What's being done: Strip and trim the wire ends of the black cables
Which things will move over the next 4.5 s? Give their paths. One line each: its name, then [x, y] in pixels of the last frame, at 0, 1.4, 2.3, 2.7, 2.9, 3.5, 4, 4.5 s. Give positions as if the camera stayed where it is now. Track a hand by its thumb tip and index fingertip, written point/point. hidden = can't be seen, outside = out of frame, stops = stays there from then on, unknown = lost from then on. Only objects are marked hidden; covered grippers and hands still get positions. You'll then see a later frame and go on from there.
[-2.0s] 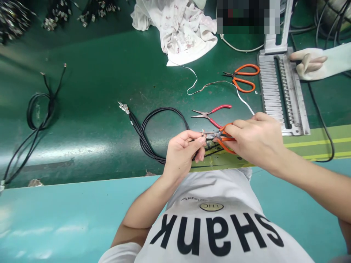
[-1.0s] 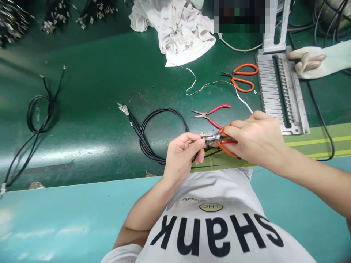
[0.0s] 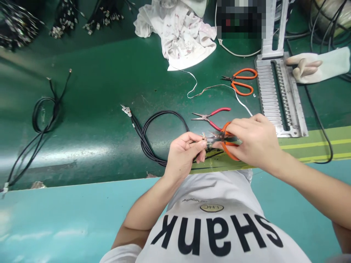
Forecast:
orange-handled snips: [226, 140] [240, 121] [233, 107] stops
left hand: [207, 142]/[200, 143] [208, 142]/[202, 142] [203, 140]/[206, 144] [204, 143]/[206, 146] [210, 146]/[207, 136] [204, 141]/[202, 143] [201, 139]/[199, 142] [206, 146]/[206, 148]
right hand: [218, 141]/[229, 136] [232, 122]/[243, 124] [204, 141]/[205, 141] [205, 141]/[206, 141] [207, 141]/[208, 144] [210, 142]/[208, 144] [215, 141]/[209, 137] [213, 144]/[212, 148]

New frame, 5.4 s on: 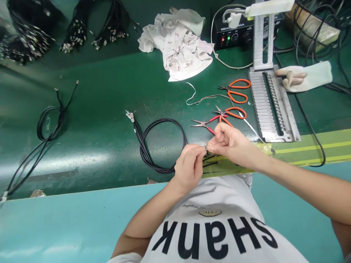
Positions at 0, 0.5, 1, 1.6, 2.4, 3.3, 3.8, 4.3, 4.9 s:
left hand: [204, 151]/[203, 152] [202, 146]/[200, 151] [203, 144]/[201, 149] [203, 145]/[202, 149] [203, 144]/[201, 148] [202, 144]/[199, 147] [199, 145]/[197, 148] [200, 150]/[200, 151] [201, 151]/[202, 150]
right hand: [209, 148]/[218, 143] [210, 155]/[211, 161] [211, 150]/[213, 150] [208, 150]/[218, 143] [210, 146]/[221, 139] [220, 142]/[218, 147] [213, 147]/[208, 146] [207, 148]/[212, 148] [207, 145]/[214, 137]

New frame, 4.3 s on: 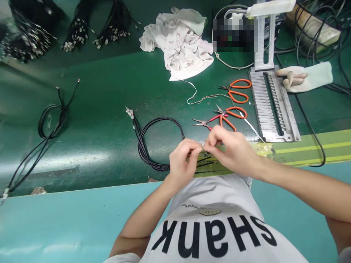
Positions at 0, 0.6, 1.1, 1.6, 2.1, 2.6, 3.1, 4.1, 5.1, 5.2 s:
left hand: [201, 148]/[200, 150] [201, 149]/[202, 148] [198, 144]/[197, 146] [204, 147]/[203, 141] [199, 142]/[197, 144] [195, 140]/[194, 142] [196, 140]/[193, 142] [196, 143]/[198, 143] [201, 147]/[197, 148] [200, 146]/[198, 147]
right hand: [208, 147]/[213, 146] [207, 143]/[215, 135] [210, 135]/[218, 131] [205, 143]/[213, 141] [203, 145]/[215, 141] [207, 144]/[205, 150] [204, 146]/[201, 151] [203, 141]/[211, 140] [203, 144]/[203, 144] [203, 143]/[202, 144]

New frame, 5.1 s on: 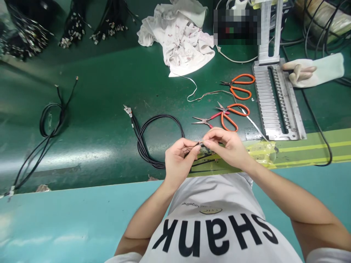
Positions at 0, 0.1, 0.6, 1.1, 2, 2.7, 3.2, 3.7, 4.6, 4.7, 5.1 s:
orange-handled snips: [231, 113] [231, 113] [231, 113] [231, 113] [231, 113] [231, 113] [231, 113] [231, 113] [237, 93] [235, 94] [234, 95]
left hand: [201, 147]/[198, 148] [201, 146]/[198, 147] [200, 146]/[196, 148] [201, 148]/[198, 148] [186, 127]/[183, 125] [209, 145]/[208, 143] [210, 149]/[212, 147] [205, 150]/[209, 146] [211, 154]/[211, 153] stops
right hand: [204, 143]/[203, 144] [204, 143]/[203, 143] [203, 143]/[202, 142] [202, 140]/[204, 144] [230, 139]/[226, 138] [207, 178]/[201, 179] [216, 147]/[213, 143] [227, 137]/[225, 138] [226, 118]/[220, 103] [224, 126]/[217, 109] [228, 120]/[216, 109]

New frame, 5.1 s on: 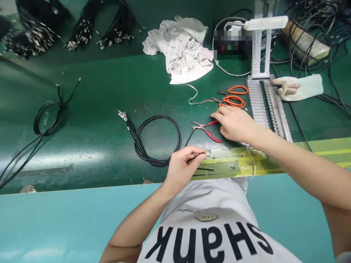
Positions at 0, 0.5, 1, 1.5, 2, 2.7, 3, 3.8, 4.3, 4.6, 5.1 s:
red-handled needle-nose pliers: [208, 128] [208, 128] [212, 130] [226, 147] [226, 155] [230, 170] [231, 185] [228, 184] [221, 182] stops
left hand: [206, 156]/[206, 154] [202, 152]/[207, 151] [204, 153]/[206, 152] [202, 152]/[207, 156] [202, 157]/[208, 163] [203, 170]/[207, 179] [200, 186]/[203, 195] [198, 187]/[201, 197] stops
right hand: [223, 126]/[212, 116] [221, 127]/[212, 115] [218, 141]/[214, 125] [232, 158]/[222, 153] [238, 160]/[224, 154] [231, 179]/[231, 173] [233, 198]/[242, 200] [232, 196]/[229, 190] [226, 192]/[223, 182] stops

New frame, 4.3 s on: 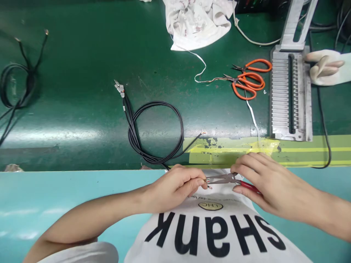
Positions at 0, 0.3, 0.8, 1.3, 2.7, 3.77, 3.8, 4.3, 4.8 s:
red-handled needle-nose pliers: [235, 180] [235, 180] [235, 181] [237, 182] [245, 201] [231, 187] [231, 187] [234, 186] [231, 183]
left hand: [204, 179]/[206, 192] [203, 180]/[206, 192] [203, 181]/[206, 193] [204, 182]/[205, 195] [203, 196]/[204, 204] [201, 185]/[203, 198] stops
right hand: [237, 189]/[233, 176] [237, 189]/[233, 177] [237, 190]/[232, 178] [238, 190]/[234, 178] [245, 214]/[251, 219] [234, 196]/[228, 183] [234, 196]/[228, 182] [236, 194]/[230, 179] [232, 190]/[227, 177]

